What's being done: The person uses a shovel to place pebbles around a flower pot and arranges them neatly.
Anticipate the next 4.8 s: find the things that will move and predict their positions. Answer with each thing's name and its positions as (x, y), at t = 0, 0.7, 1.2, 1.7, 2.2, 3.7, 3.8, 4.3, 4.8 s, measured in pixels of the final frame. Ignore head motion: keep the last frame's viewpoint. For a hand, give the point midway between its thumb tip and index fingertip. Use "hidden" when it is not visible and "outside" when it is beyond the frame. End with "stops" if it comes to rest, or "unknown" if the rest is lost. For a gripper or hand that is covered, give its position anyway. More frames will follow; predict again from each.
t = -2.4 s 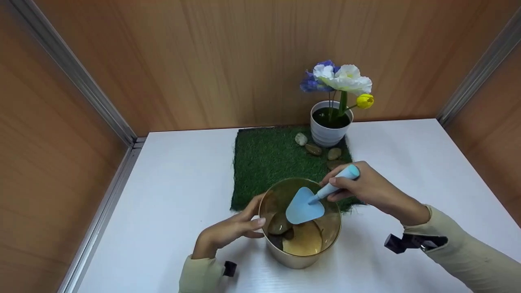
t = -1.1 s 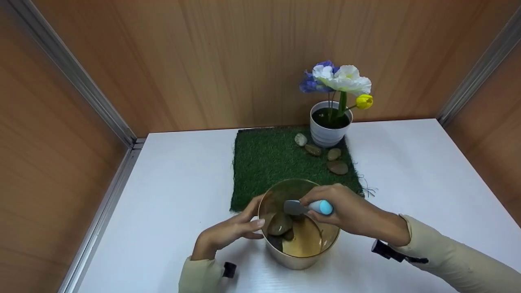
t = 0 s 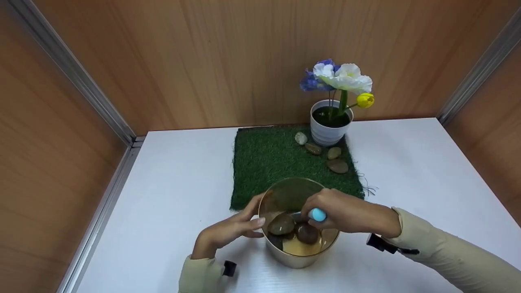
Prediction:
light blue toy shovel: (306, 216) (313, 228) (311, 231) (308, 233) (307, 230) (305, 221) (306, 219) (310, 218) (311, 217)
round brown pebble: (307, 234) (304, 250) (303, 253) (302, 253) (298, 252) (287, 247) (286, 246) (286, 242) (286, 239)
right hand: (302, 225) (305, 227) (303, 227) (300, 228) (297, 223) (304, 204) (306, 203) (313, 197) (317, 195)

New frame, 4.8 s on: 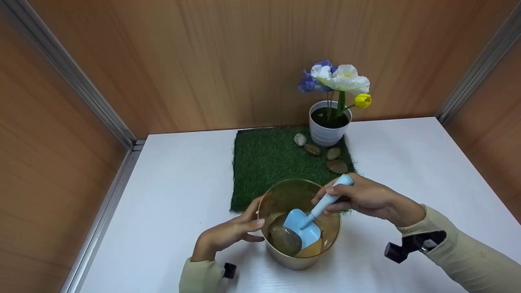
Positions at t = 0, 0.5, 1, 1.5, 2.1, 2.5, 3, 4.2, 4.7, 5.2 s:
light blue toy shovel: (310, 218) (313, 214) (323, 199) (337, 178) (348, 161) (348, 159) (342, 160) (343, 160) (348, 154) (346, 152)
round brown pebble: (285, 240) (288, 235) (297, 215) (309, 191) (322, 167) (322, 164) (318, 165) (305, 164) stops
right hand: (316, 196) (321, 192) (333, 177) (349, 157) (362, 144) (362, 144) (353, 147) (353, 148) (362, 143) (364, 138)

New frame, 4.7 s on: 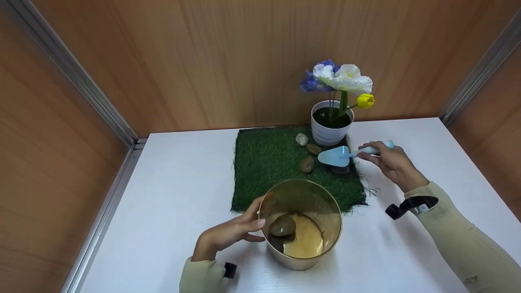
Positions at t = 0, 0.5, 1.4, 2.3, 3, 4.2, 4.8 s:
light blue toy shovel: (350, 155) (348, 152) (315, 190) (296, 209) (304, 207) (310, 232) (308, 231)
large olive-brown pebble: (282, 226) (282, 226) (282, 226) (282, 227) (284, 234) (302, 254) (299, 254)
right hand: (364, 143) (366, 138) (319, 184) (291, 212) (300, 204) (301, 228) (298, 223)

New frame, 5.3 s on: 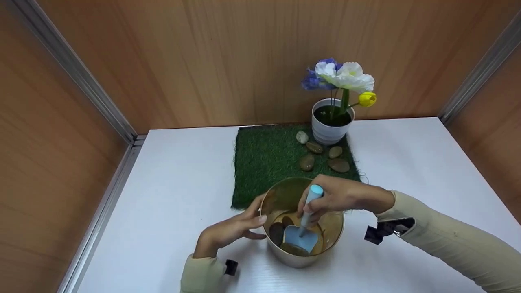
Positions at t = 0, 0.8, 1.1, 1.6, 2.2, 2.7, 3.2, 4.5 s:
light blue toy shovel: (304, 225) (310, 218) (311, 218) (314, 217) (312, 219) (313, 218) (314, 218) (319, 218)
right hand: (298, 214) (308, 202) (313, 199) (317, 196) (317, 201) (316, 201) (317, 198) (325, 195)

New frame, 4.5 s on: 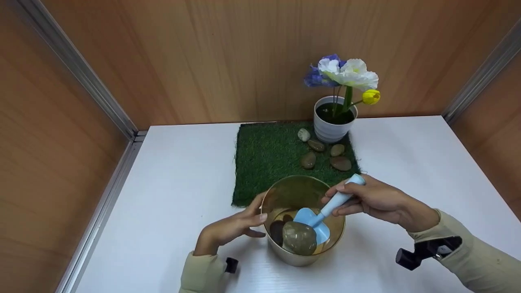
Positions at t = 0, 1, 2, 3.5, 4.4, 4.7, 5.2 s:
light blue toy shovel: (320, 217) (336, 168) (325, 149) (333, 150) (341, 168) (323, 187) (304, 202)
large olive-brown pebble: (299, 238) (312, 177) (303, 150) (294, 145) stops
right hand: (327, 194) (351, 148) (336, 137) (345, 139) (360, 151) (333, 173) (298, 201)

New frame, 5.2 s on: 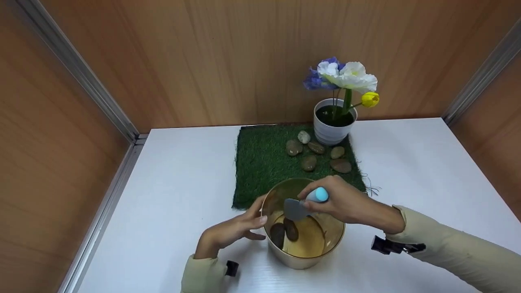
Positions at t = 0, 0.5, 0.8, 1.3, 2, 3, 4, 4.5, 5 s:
light blue toy shovel: (304, 204) (299, 208) (302, 215) (306, 225) (308, 230) (304, 230) (312, 223) (313, 219) (313, 217)
oblong dark brown pebble: (291, 230) (291, 230) (295, 243) (297, 252) (301, 254) (299, 255) (294, 250) (289, 247) (286, 244)
right hand: (298, 204) (291, 210) (294, 214) (296, 223) (299, 225) (295, 218) (312, 201) (316, 196) (318, 192)

